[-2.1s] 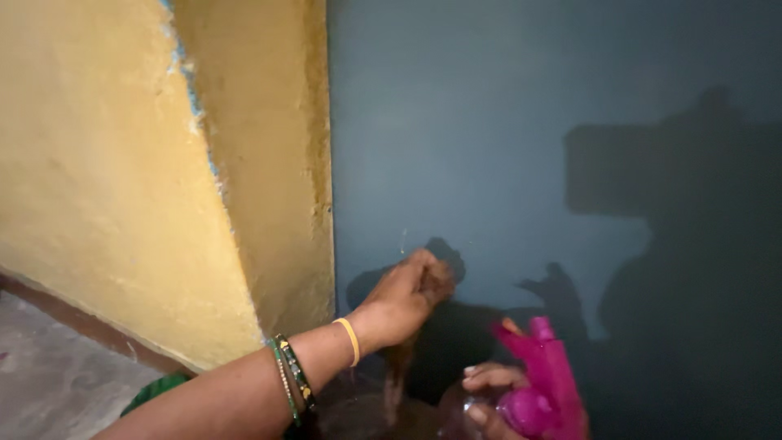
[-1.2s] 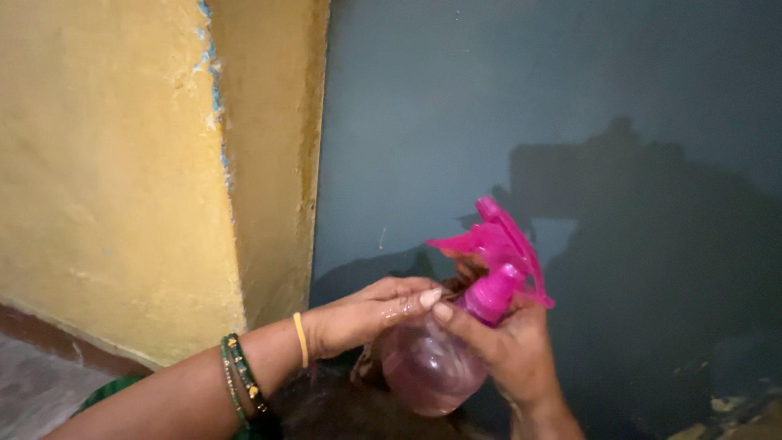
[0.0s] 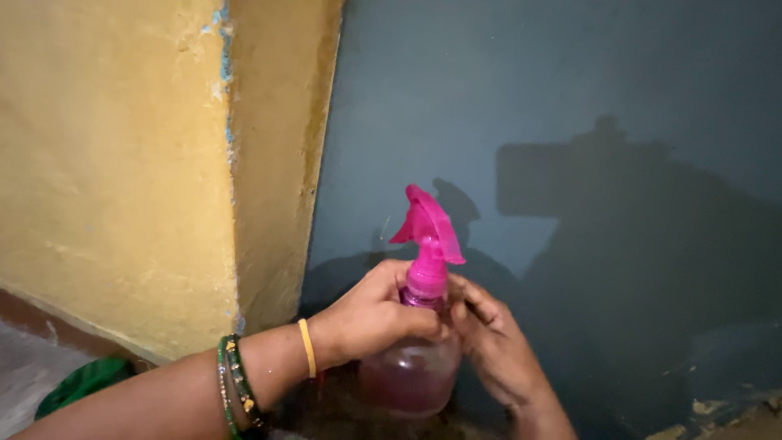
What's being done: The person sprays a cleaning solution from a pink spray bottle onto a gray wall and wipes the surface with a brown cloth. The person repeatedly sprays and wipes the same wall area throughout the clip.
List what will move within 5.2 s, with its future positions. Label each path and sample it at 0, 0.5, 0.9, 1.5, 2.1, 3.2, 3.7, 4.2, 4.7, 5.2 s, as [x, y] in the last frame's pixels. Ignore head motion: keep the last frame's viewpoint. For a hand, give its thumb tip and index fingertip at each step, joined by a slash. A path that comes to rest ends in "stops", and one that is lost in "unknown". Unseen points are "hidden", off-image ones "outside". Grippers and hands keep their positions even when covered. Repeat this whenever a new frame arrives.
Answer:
pink spray bottle: [423, 297] [408, 300] [424, 316] [415, 313] [402, 306] [404, 302] [404, 300] [403, 306] [400, 308] [404, 316]
brown cloth: [453, 297] [488, 342] [464, 370] [422, 419] [572, 106] hidden [364, 166] [450, 115] [578, 40] [428, 121]
left hand: [443, 335]/[466, 307] [419, 327]/[426, 311] [451, 348]/[459, 325] [437, 341]/[441, 243] [421, 327]/[425, 239] [422, 326]/[422, 244] [421, 322]/[416, 244] [418, 327]/[417, 249] [414, 331]/[418, 253] [419, 340]/[422, 271]
right hand: [458, 304]/[437, 281] [540, 312]/[504, 311] [474, 367]/[413, 334] [447, 389]/[430, 325] [599, 39]/[594, 67] unknown

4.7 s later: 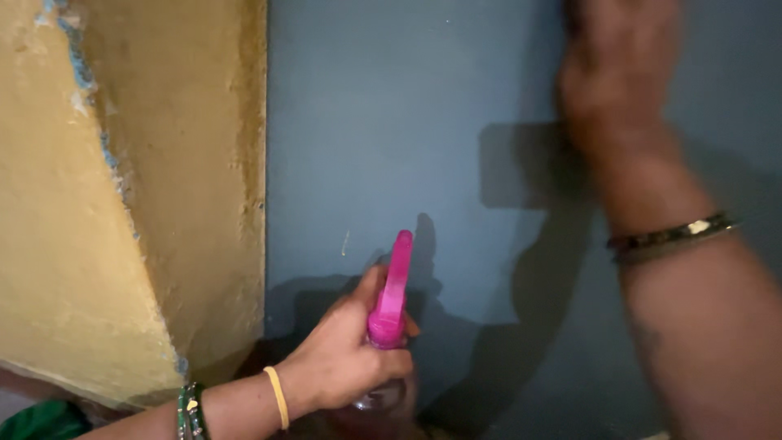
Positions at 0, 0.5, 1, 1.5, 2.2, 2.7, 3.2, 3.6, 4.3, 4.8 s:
pink spray bottle: [385, 335] [389, 344] [386, 348] [387, 345] [394, 350] [393, 352] [389, 346] [383, 347] [377, 354] [368, 351]
brown cloth: [571, 24] [404, 123] [366, 192] hidden hidden hidden hidden [562, 36] [349, 132] [285, 8]
left hand: [401, 362]/[402, 269] [407, 372]/[406, 291] [405, 376]/[408, 297] [403, 370]/[409, 285] [407, 378]/[410, 280] [406, 381]/[413, 287] [407, 374]/[411, 273] [400, 372]/[410, 287] [390, 378]/[397, 287] [385, 376]/[389, 279]
right hand: [568, 42]/outside [440, 169]/[409, 142] [420, 205]/[373, 191] [485, 79]/[461, 33] [505, 36]/[464, 4] unknown

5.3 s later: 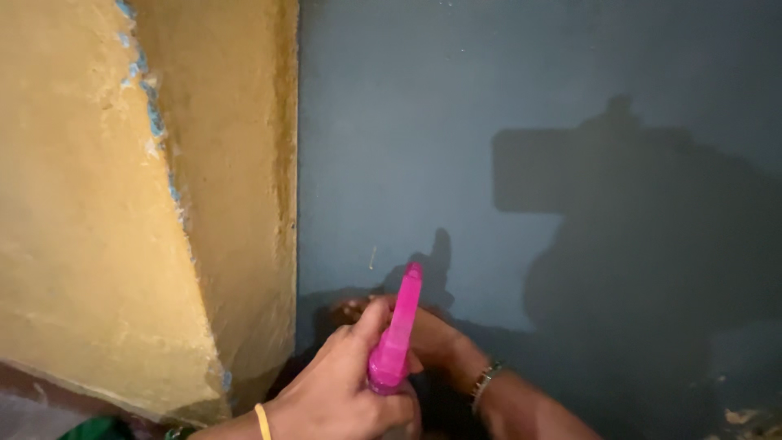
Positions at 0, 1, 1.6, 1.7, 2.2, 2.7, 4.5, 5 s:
pink spray bottle: [386, 374] [403, 361] [398, 366] [397, 364] [407, 366] [396, 358] [414, 366] [407, 363]
brown cloth: [346, 310] hidden [571, 80] [520, 113] [388, 245] [436, 27] hidden [740, 133]
left hand: [404, 399]/[410, 323] [421, 392]/[424, 301] [413, 394]/[419, 303] [408, 395]/[417, 303] [420, 392]/[422, 299] [409, 386]/[407, 291] [427, 392]/[426, 307] [421, 390]/[423, 305]
right hand: [381, 328]/[347, 309] outside [588, 158]/[558, 108] [549, 174]/[514, 134] [425, 283]/[394, 254] [497, 93]/[443, 55] unknown

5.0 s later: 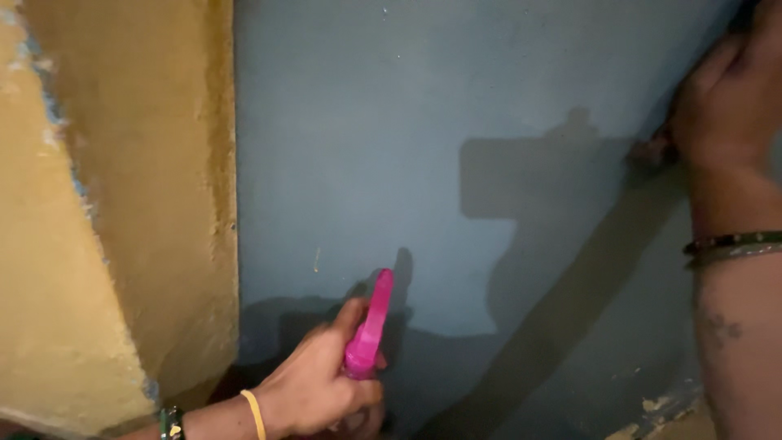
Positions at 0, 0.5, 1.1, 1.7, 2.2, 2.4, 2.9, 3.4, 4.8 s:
pink spray bottle: [359, 364] [340, 368] [340, 377] [358, 366] [332, 368] [320, 371] [331, 383] [337, 381] [323, 399]
brown cloth: [655, 147] [536, 159] [240, 81] [414, 64] [562, 29] [440, 70] [297, 307] [565, 108] [251, 106]
left hand: [372, 391]/[376, 306] [353, 397]/[362, 308] [355, 404]/[361, 313] [371, 393]/[368, 315] [347, 391]/[353, 306] [336, 394]/[348, 294] [350, 405]/[355, 342] [351, 403]/[361, 323] [342, 413]/[351, 336]
right hand: [739, 60]/[744, 19] [594, 69]/outside [305, 141]/[256, 102] [479, 115]/[422, 86] [580, 103]/[554, 40] [470, 146]/[431, 99] [327, 342]/[300, 309] [577, 146]/[557, 106] [298, 171]/[268, 130]

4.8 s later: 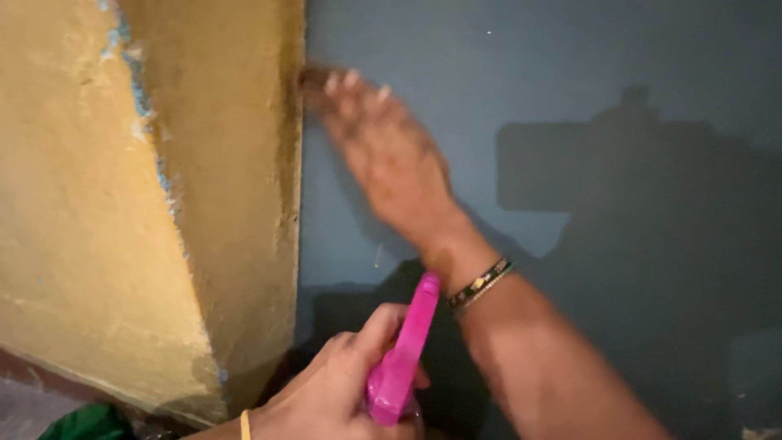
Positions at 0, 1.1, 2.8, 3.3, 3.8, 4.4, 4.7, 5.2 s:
pink spray bottle: [387, 400] [396, 392] [407, 372] [441, 338] [442, 307] [425, 294] [445, 306] [467, 258]
brown cloth: [316, 88] [573, 151] [723, 0] [753, 57] outside outside outside outside
left hand: [407, 417]/[415, 335] [414, 424]/[424, 349] [423, 405]/[429, 309] [462, 369]/[462, 296] [471, 336]/[471, 241] [455, 310]/[443, 235] [465, 329]/[450, 221] [497, 279]/[486, 161]
right hand: [362, 156]/[333, 113] [622, 205]/[578, 166] outside outside outside outside outside outside

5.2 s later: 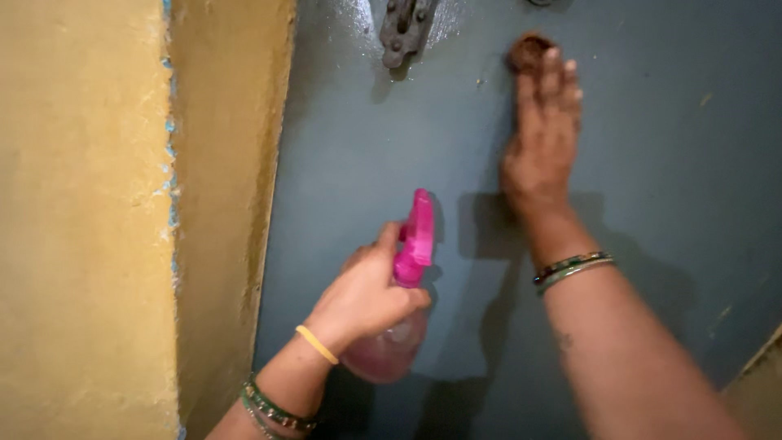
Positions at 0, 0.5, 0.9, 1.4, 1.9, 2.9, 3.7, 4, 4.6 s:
pink spray bottle: [403, 286] [387, 291] [382, 285] [393, 290] [392, 287] [340, 297] [349, 317] [352, 318] [349, 312]
brown cloth: [529, 55] [339, 192] [479, 42] [495, 39] [492, 43] [312, 53] [450, 45] [509, 57] [372, 184]
left hand: [422, 294]/[408, 227] [405, 299]/[382, 237] [399, 293]/[381, 229] [410, 296]/[392, 239] [412, 296]/[399, 227] [359, 306]/[350, 241] [368, 325]/[364, 267] [367, 328]/[366, 272] [363, 319]/[362, 269]
right hand: [534, 122]/[527, 66] [368, 231]/[343, 195] [497, 159]/[483, 55] [511, 103]/[491, 55] [502, 111]/[487, 57] [344, 114]/[311, 70] [488, 116]/[450, 61] [533, 66]/[503, 35] [410, 219]/[384, 193]

